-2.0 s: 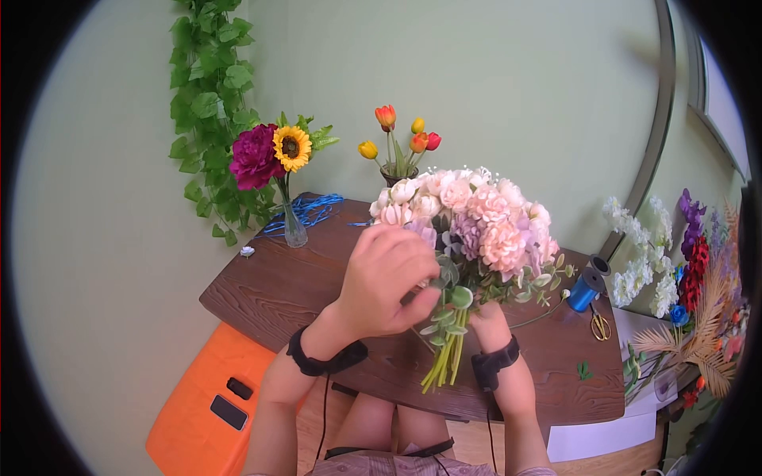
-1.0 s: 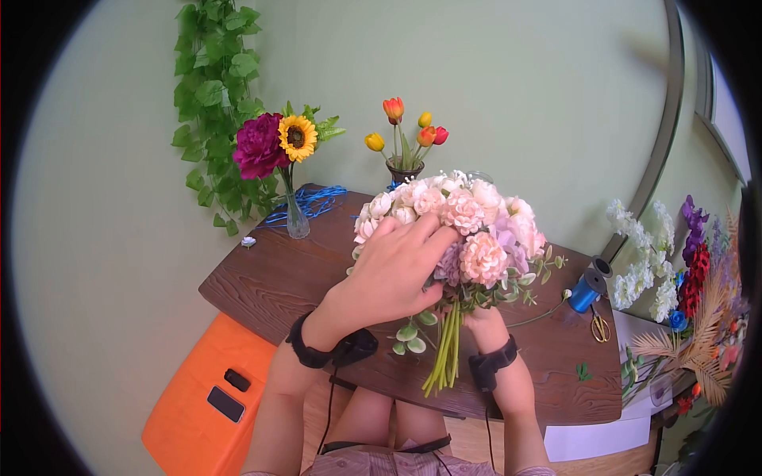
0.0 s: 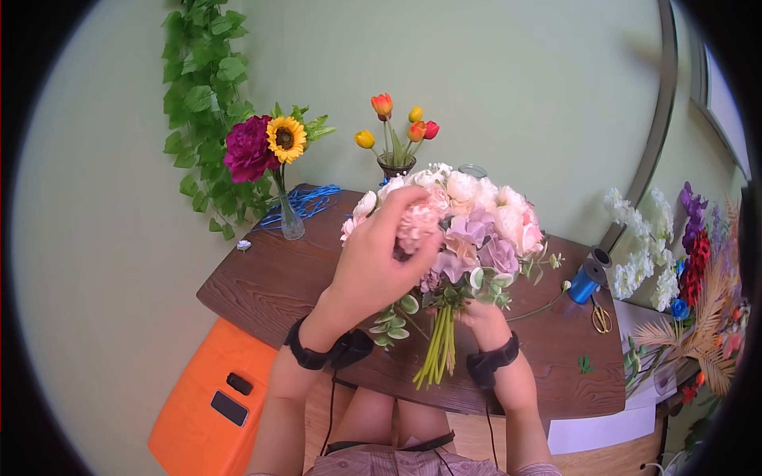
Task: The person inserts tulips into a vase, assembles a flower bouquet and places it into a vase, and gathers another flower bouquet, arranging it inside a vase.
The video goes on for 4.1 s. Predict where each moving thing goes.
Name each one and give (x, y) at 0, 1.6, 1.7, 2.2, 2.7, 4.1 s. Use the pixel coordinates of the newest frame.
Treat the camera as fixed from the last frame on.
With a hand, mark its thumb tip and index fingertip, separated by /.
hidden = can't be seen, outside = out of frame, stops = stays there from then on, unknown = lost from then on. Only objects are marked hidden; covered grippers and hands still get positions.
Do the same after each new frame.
left hand: (439, 251)/(423, 200) (436, 312)/(430, 240) (429, 310)/(425, 254) (420, 328)/(436, 326) (414, 325)/(424, 295) (424, 309)/(428, 300)

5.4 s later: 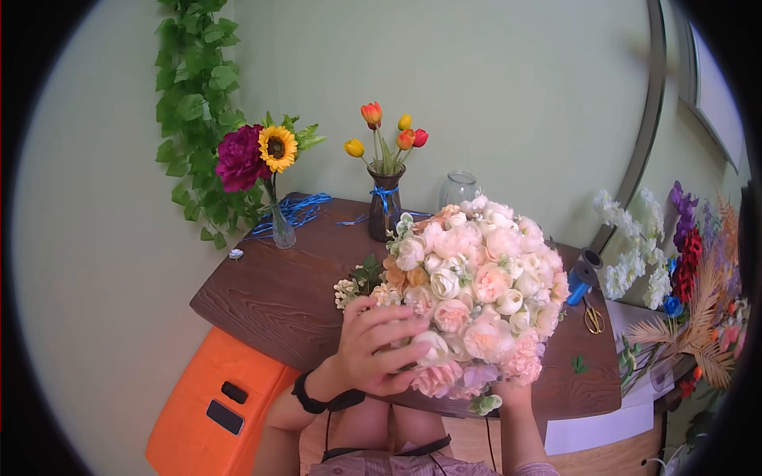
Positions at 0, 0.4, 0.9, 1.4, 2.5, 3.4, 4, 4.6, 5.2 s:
pink and white flower bouquet: hidden (479, 291) (466, 287) (451, 282) (465, 250) (463, 249) stops
left hand: (417, 369)/(427, 344) (399, 373)/(411, 350) (397, 330)/(406, 269) (372, 289)/(372, 233) (431, 307)/(407, 237) (429, 296)/(449, 286) (414, 297)/(414, 264) (414, 287)/(416, 252) (419, 285)/(430, 252)

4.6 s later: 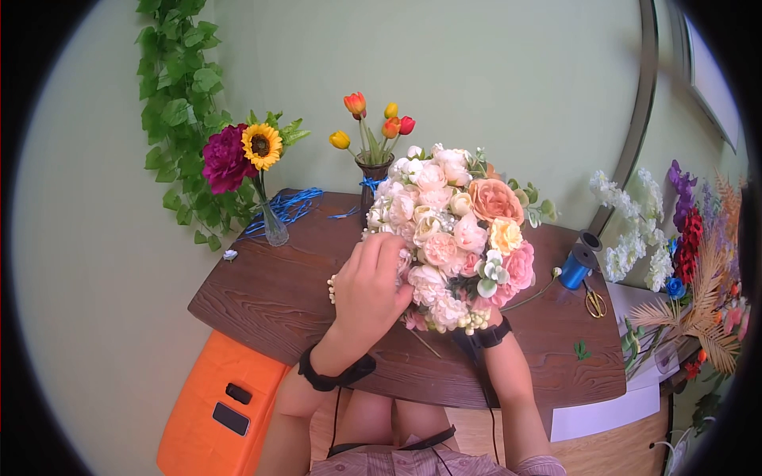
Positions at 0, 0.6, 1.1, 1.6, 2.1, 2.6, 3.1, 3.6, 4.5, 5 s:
left hand: (403, 280)/(402, 244) (408, 277)/(416, 243) (412, 278)/(421, 247) (409, 277)/(450, 254) (401, 280)/(439, 254) (415, 266)/(404, 248) (416, 265)/(395, 236) (414, 262)/(398, 233) (413, 259)/(401, 229) (413, 255)/(401, 228)

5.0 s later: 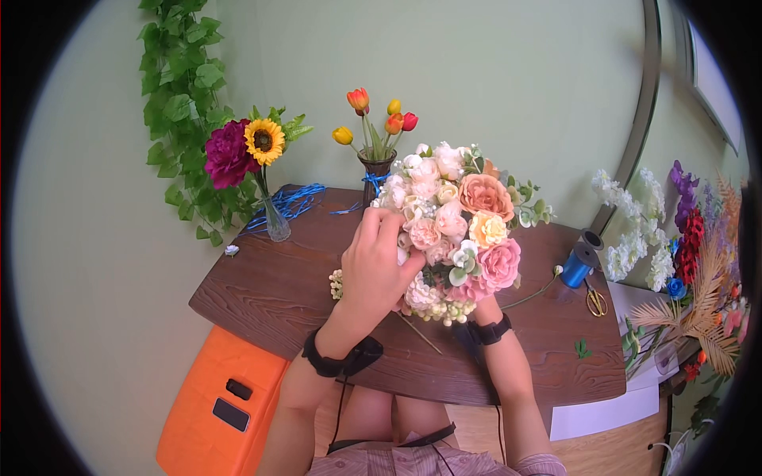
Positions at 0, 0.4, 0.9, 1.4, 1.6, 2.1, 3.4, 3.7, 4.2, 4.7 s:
left hand: (415, 251)/(403, 223) (410, 252)/(397, 224) (411, 254)/(400, 215) (405, 248)/(438, 202) (403, 245)/(432, 198) (401, 251)/(417, 198) (404, 253)/(416, 233) stops

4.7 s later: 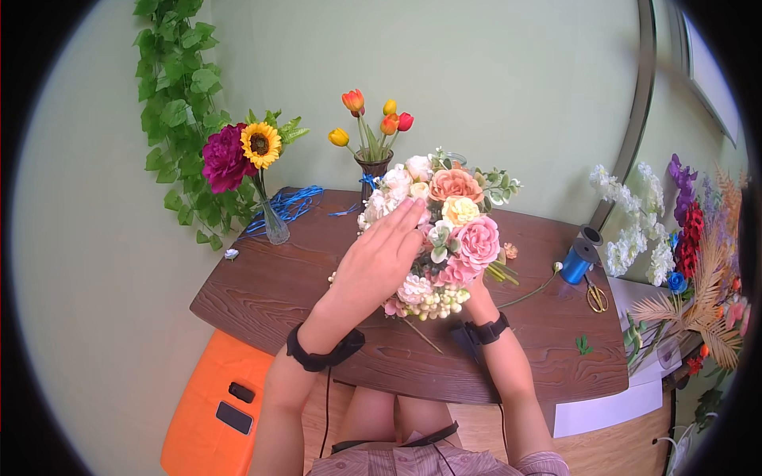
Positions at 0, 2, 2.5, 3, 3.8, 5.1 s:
pink and white flower bouquet: (435, 230) (475, 223) (496, 202) (483, 204) (509, 207) (599, 223)
left hand: (408, 248)/(414, 232) (398, 269)/(399, 211) (394, 243)/(389, 213) (464, 288)/(476, 275) (474, 279)/(464, 263) (464, 187)/(432, 164)
right hand: (441, 248)/(443, 235) (445, 157)/(439, 148) (496, 227)/(484, 215) (513, 337)/(509, 316) (495, 250)/(489, 230) (561, 269)/(561, 252)

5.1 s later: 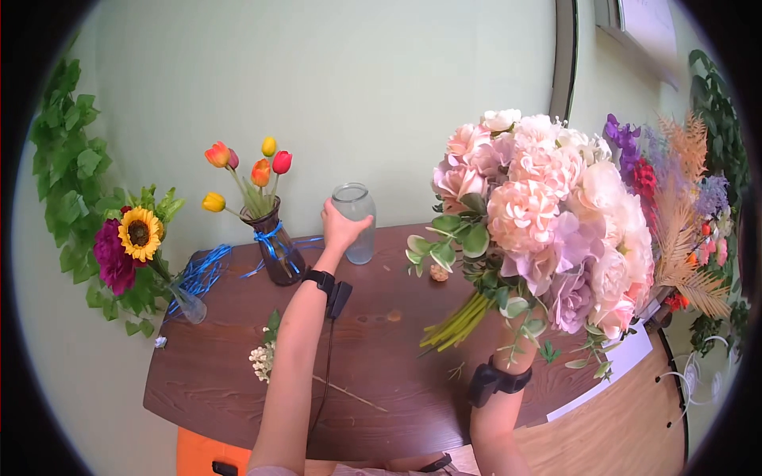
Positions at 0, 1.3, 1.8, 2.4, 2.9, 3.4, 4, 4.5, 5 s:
pink and white flower bouquet: (538, 226) (501, 232) (474, 168) (410, 173) (402, 212) (392, 267) (396, 281) (390, 289) (385, 285)
clear glass jar vase: (355, 224) (376, 396) (352, 431) (352, 431) (352, 431) (352, 431) (352, 431) (352, 431) (367, 437)
left hand: (369, 217)/(328, 198) (399, 371)/(369, 296) (442, 342)/(441, 312) (418, 312)/(417, 294) (410, 329)/(409, 306) (385, 325)/(389, 310) (381, 326)/(385, 309) (367, 333)/(371, 315) (363, 331)/(367, 314)
right hand: (502, 290)/(498, 271) (470, 322)/(467, 296) (453, 361)/(464, 319) (356, 223)/(359, 166) (386, 299)/(387, 255) (354, 306)/(355, 266) (365, 331)/(363, 295) (388, 335)/(386, 304) (400, 347)/(396, 320)

